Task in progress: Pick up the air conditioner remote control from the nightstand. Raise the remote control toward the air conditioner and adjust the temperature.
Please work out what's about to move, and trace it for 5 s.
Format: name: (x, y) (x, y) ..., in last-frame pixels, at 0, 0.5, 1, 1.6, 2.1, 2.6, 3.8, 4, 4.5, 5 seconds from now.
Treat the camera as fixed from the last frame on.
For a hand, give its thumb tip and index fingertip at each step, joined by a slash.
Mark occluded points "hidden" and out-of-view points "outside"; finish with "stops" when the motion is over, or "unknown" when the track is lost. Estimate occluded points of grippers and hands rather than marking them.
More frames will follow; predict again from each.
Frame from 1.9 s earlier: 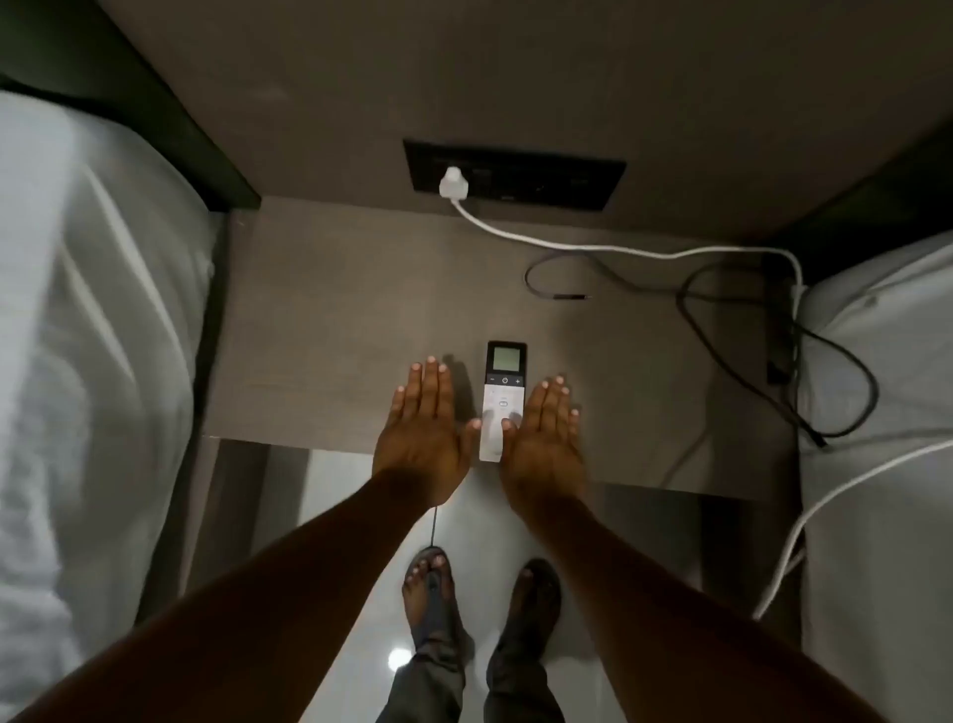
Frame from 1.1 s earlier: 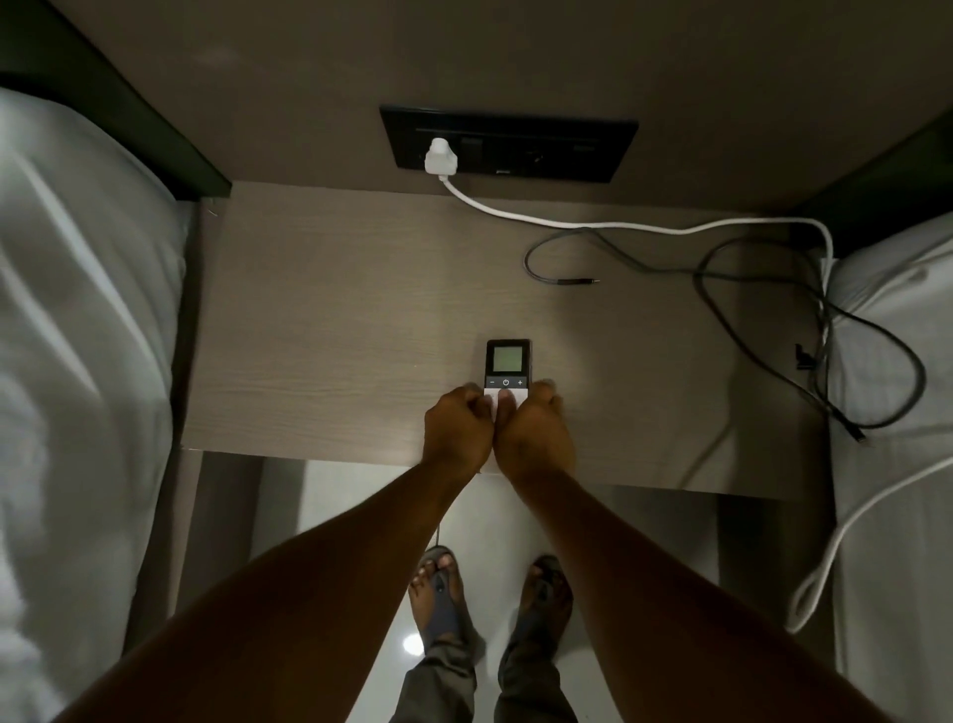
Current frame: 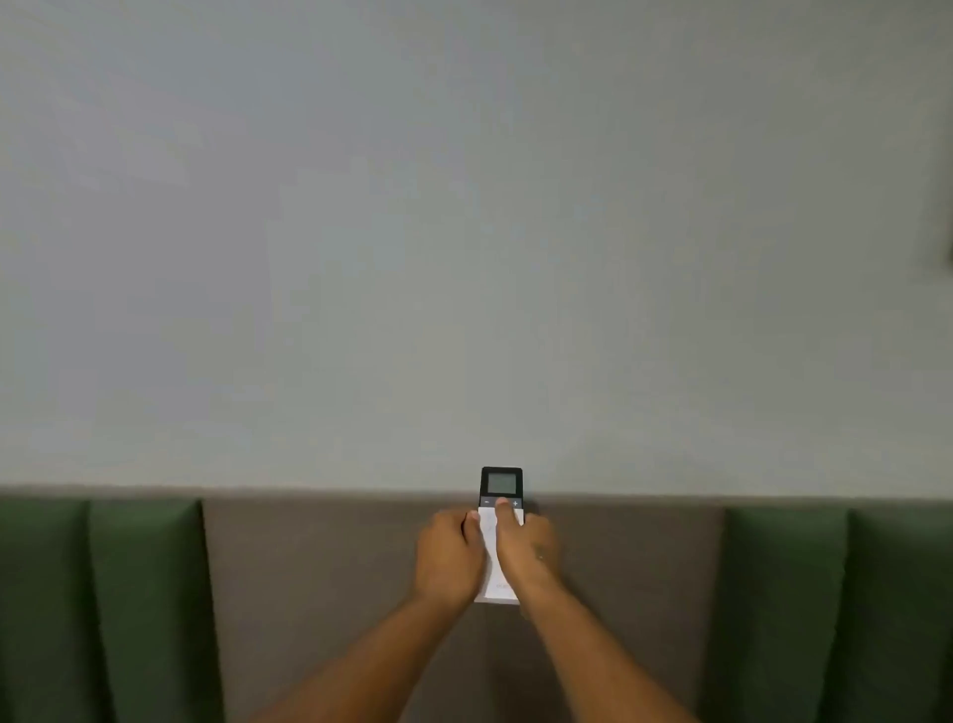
white remote control with black display: (500, 534) (514, 321) (199, 293) hidden hidden hidden hidden hidden hidden hidden
left hand: (468, 510)/(478, 543) (468, 290)/(487, 321) (26, 209)/(16, 151) unknown
right hand: (501, 493)/(492, 520) (516, 296)/(505, 322) (181, 251)/(171, 294) unknown

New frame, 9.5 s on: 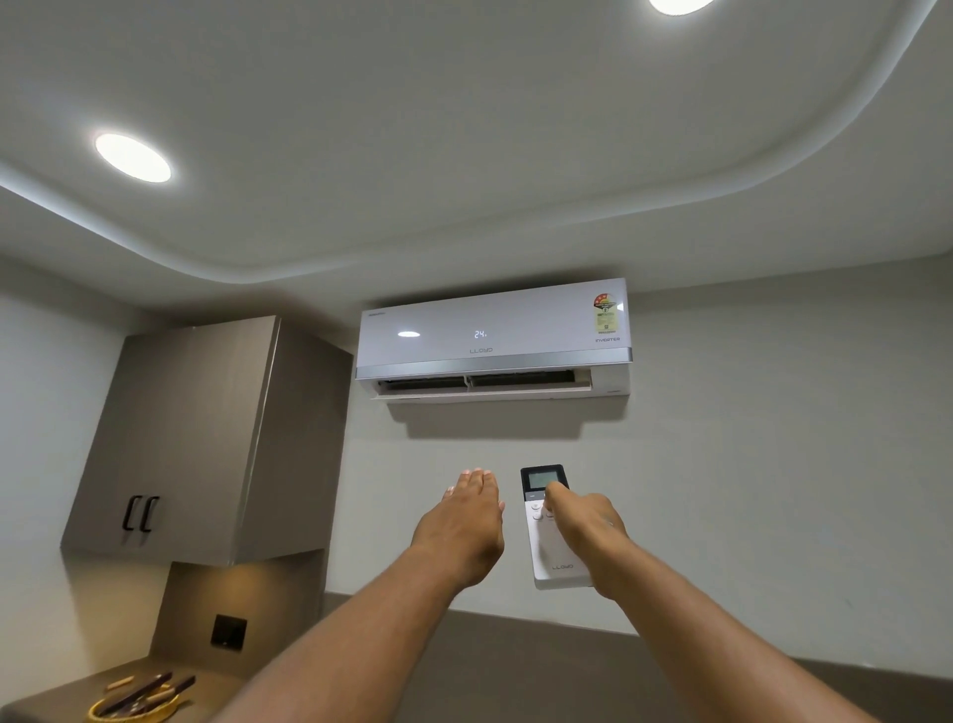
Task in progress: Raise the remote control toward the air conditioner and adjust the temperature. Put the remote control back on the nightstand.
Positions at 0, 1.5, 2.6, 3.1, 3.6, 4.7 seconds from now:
white remote control with black display: (552, 525) outside hidden hidden hidden hidden
left hand: (497, 500)/(489, 468) outside unknown
right hand: (556, 498)/(550, 520) outside unknown

